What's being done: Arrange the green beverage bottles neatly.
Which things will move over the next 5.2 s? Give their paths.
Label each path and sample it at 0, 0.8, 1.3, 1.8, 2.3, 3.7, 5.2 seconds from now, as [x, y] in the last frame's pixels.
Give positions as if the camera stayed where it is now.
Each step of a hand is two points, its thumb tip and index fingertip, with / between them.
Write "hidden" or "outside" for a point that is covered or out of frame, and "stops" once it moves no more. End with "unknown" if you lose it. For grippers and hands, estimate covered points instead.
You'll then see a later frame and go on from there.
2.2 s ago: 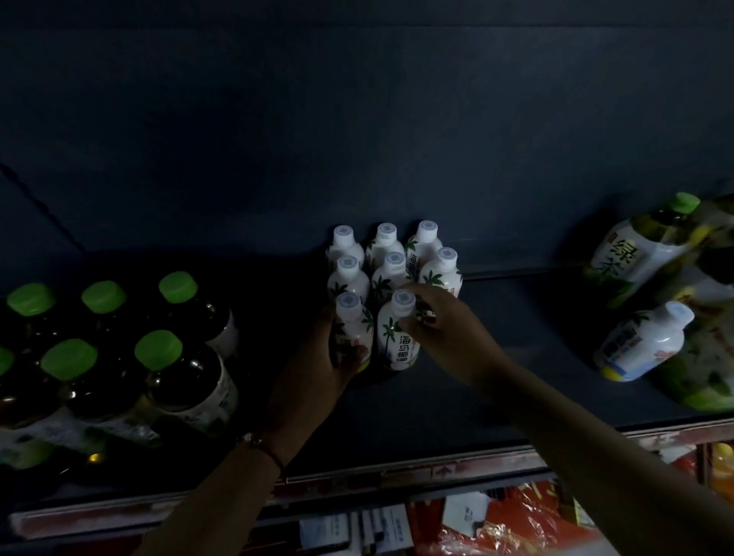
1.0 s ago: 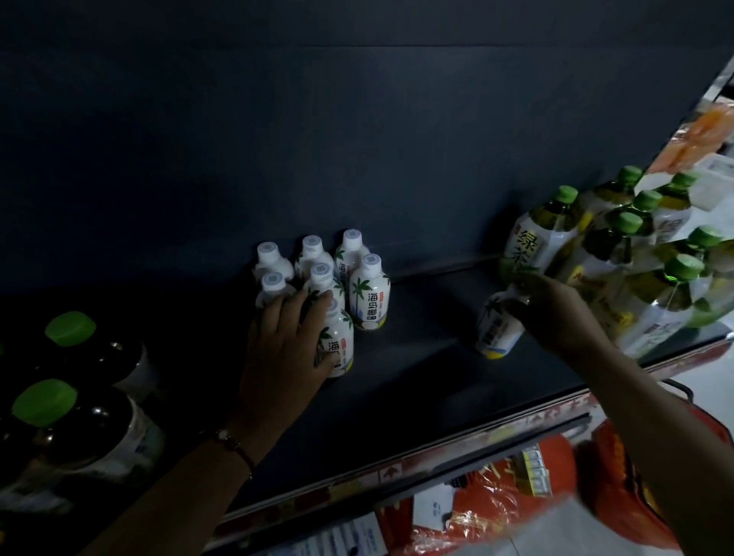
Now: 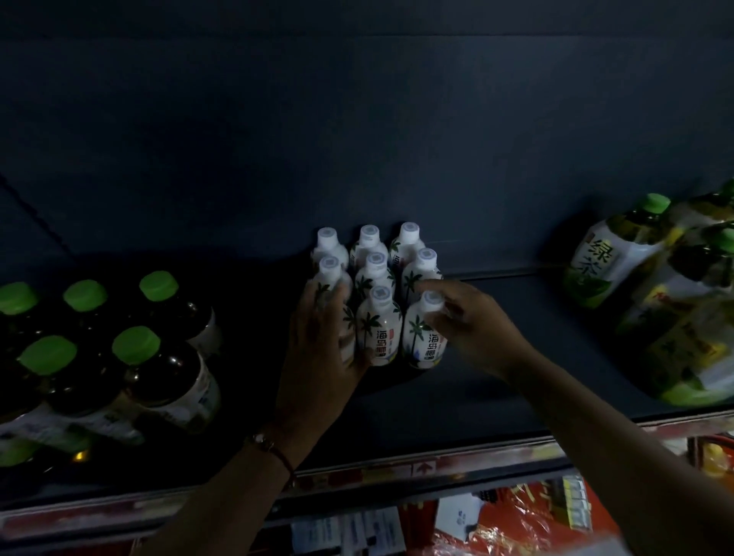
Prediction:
white coconut drink bottle: [425, 332] [425, 320] [425, 317] [423, 316] [426, 324] stops
green tea bottle: [694, 355] [694, 355] [694, 355] [694, 355] [694, 355] outside outside
left hand: [377, 346]/[343, 280] [357, 348]/[297, 300] [393, 355]/[315, 305] [356, 350]/[312, 303] [369, 349]/[380, 288] outside [669, 365]/[600, 304]
right hand: [428, 318]/[417, 288] [409, 345]/[427, 289] [414, 351]/[425, 288] [412, 355]/[413, 301] [421, 339]/[434, 267] outside [717, 257]/[689, 227]

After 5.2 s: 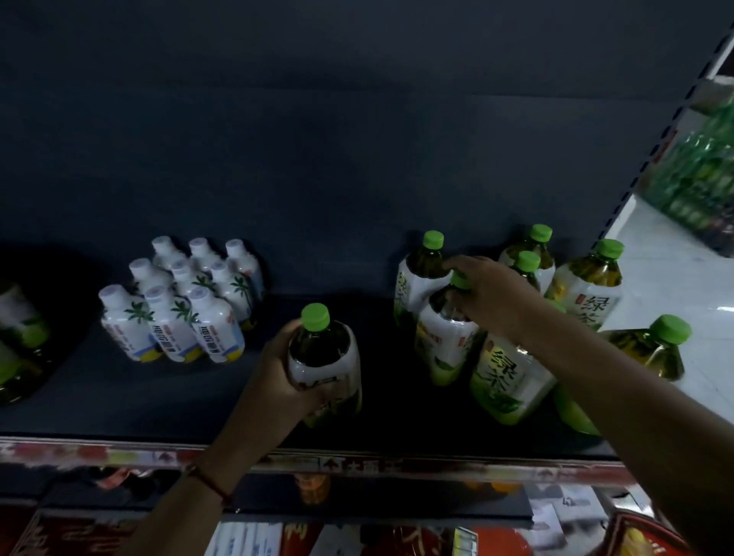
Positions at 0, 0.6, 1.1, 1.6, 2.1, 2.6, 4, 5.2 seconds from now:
green tea bottle: [323, 369] [295, 370] [303, 358] [309, 347] [331, 295] [349, 296] [353, 279] [353, 279]
green tea bottle: [420, 281] [414, 282] [354, 282] [350, 247] stops
green tea bottle: [445, 332] [445, 332] [445, 332] [445, 332] [445, 332] [442, 326] [347, 337] [355, 332]
green tea bottle: [513, 373] [513, 373] [513, 373] [513, 373] [513, 373] [513, 373] [513, 373] [456, 315]
left hand: [348, 383]/[322, 322] [319, 396]/[301, 317] unknown
right hand: [449, 292]/[439, 263] [404, 249]/[423, 243] [347, 246]/[344, 226] [322, 255]/[322, 246] [367, 285]/[370, 253] [433, 295]/[452, 250] [382, 319]/[384, 297] [447, 303]/[457, 280]

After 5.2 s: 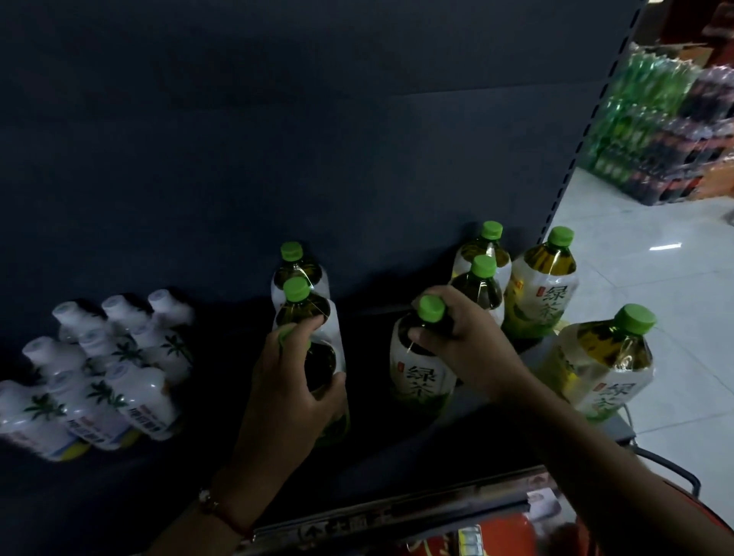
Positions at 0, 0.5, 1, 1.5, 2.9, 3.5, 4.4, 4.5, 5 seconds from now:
green tea bottle: [305, 318] [305, 318] [319, 317] [337, 316] [334, 328] [334, 328] [283, 322] stops
green tea bottle: [314, 384] [319, 386] [334, 403] [334, 403] [324, 391] [320, 392] [287, 389] [294, 390] [298, 387]
green tea bottle: [422, 359] [364, 291] [357, 270] stops
green tea bottle: [476, 295] [476, 295] [467, 329] [434, 335] [378, 339] [363, 332] [357, 332] stops
left hand: [344, 376]/[322, 318] [343, 373]/[322, 319] [360, 331]/[341, 285] [336, 310]/[313, 269] [356, 392]/[310, 317] [348, 388]/[303, 313] [317, 414]/[267, 326] [317, 421]/[271, 329] [318, 418]/[269, 339]
right hand: [411, 331]/[416, 304] [352, 267]/[350, 247] [426, 282]/[432, 251] [418, 289]/[409, 267] [361, 302]/[367, 287] [401, 325]/[397, 298] [365, 337]/[359, 280] [367, 337]/[356, 282] [367, 335]/[356, 270]

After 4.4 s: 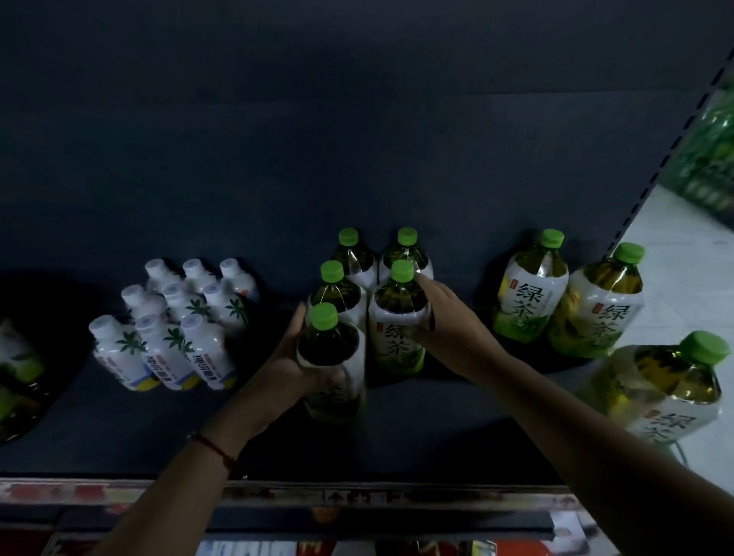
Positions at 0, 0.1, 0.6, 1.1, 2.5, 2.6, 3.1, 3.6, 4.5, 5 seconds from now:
green tea bottle: [400, 321] [399, 320] [396, 318] [411, 299] stops
green tea bottle: [531, 289] [531, 289] [531, 289] [531, 289] [472, 357] [461, 356] [443, 356] [447, 349] [508, 338] [508, 338]
green tea bottle: [659, 392] [659, 392] [659, 392] [659, 392] [558, 372] [542, 369] [499, 347] [455, 288] [472, 273] [453, 288]
left hand: [355, 387]/[319, 303] [353, 396]/[322, 306] [354, 393]/[319, 315] [420, 344]/[427, 300] [479, 361]/[441, 297] [466, 361]/[441, 304] [447, 345]/[411, 301] [443, 348]/[415, 302] [501, 289]/[491, 238] [474, 264]/[473, 233]
right hand: [408, 327]/[408, 273] [409, 327]/[406, 274] [410, 326]/[407, 262] [496, 344]/[493, 314] [561, 364]/[563, 334] [541, 361]/[545, 332] [497, 321]/[500, 303] [451, 261]/[459, 254] [534, 279]/[533, 251] [586, 292]/[613, 262]

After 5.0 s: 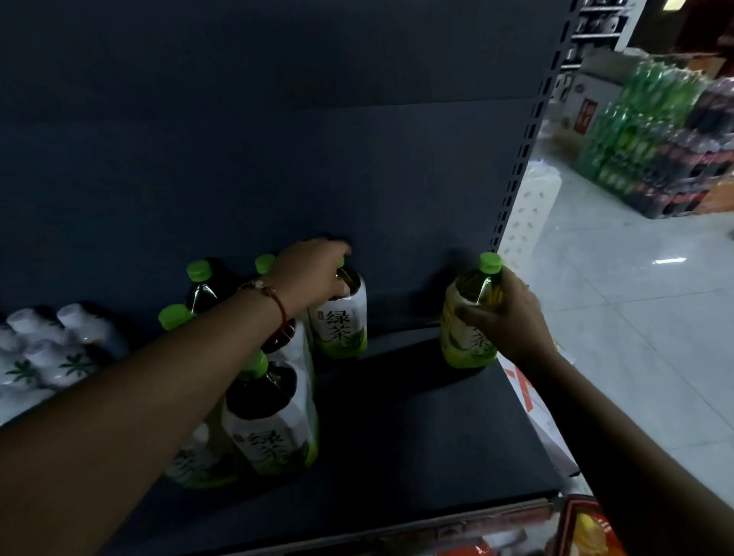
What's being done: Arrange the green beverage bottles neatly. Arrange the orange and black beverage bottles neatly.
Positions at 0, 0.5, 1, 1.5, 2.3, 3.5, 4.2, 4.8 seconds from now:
green tea bottle: [201, 453] [201, 453] [201, 453] [201, 453] [201, 453] [201, 453] [178, 426] [174, 431]
green tea bottle: [474, 315] [388, 349] [350, 349] [336, 347] [341, 399] [344, 403] [342, 403] [337, 405]
green tea bottle: [339, 310] [338, 310] [336, 286] [336, 286] [336, 286] [336, 320] [331, 313] [331, 313]
left hand: [347, 286]/[347, 252] [350, 285]/[346, 235] [293, 429]/[280, 354] [289, 428]/[274, 371] [279, 440]/[267, 372] [312, 425]/[315, 374] [255, 446]/[219, 396] outside
right hand: [455, 306]/[482, 272] [373, 336]/[395, 306] [354, 369]/[358, 296] [340, 366]/[348, 296] [348, 425]/[352, 342] [331, 314]/[331, 302] [352, 427]/[351, 338] outside

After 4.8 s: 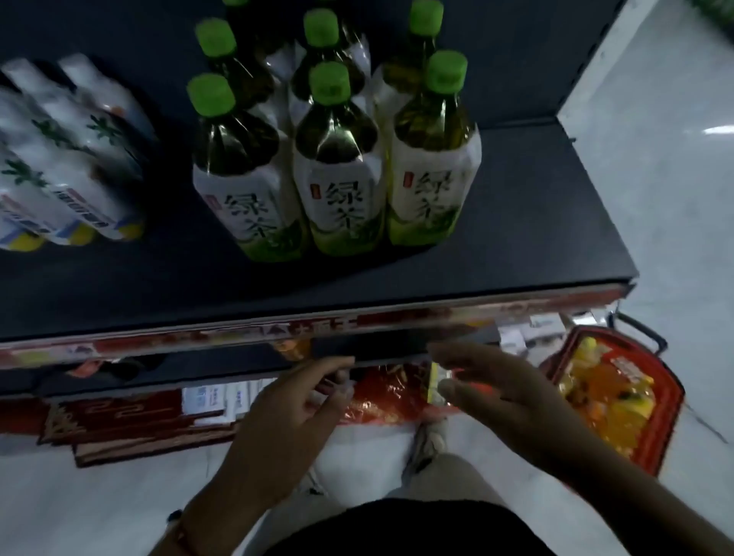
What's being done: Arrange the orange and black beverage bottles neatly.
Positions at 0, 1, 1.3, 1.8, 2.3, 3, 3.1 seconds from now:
orange soda bottle: hidden [455, 297] [455, 288] [456, 304] [459, 318] stops
orange soda bottle: hidden [492, 306] [493, 293] [497, 303] [492, 321] stops
orange soda bottle: hidden [267, 321] [267, 321] [267, 321] [267, 321] [302, 289] [305, 287]
left hand: [354, 386]/[359, 359] [457, 322]/[429, 285] [463, 320]/[450, 292] [459, 345]/[449, 314] [442, 371]/[430, 332] [305, 361]/[286, 333] [304, 358]/[283, 330]
right hand: [439, 383]/[430, 349] [472, 333]/[494, 314] [464, 323]/[488, 305] [468, 334]/[490, 317] [466, 353]/[496, 339] [309, 334]/[309, 310] [309, 333]/[314, 308]

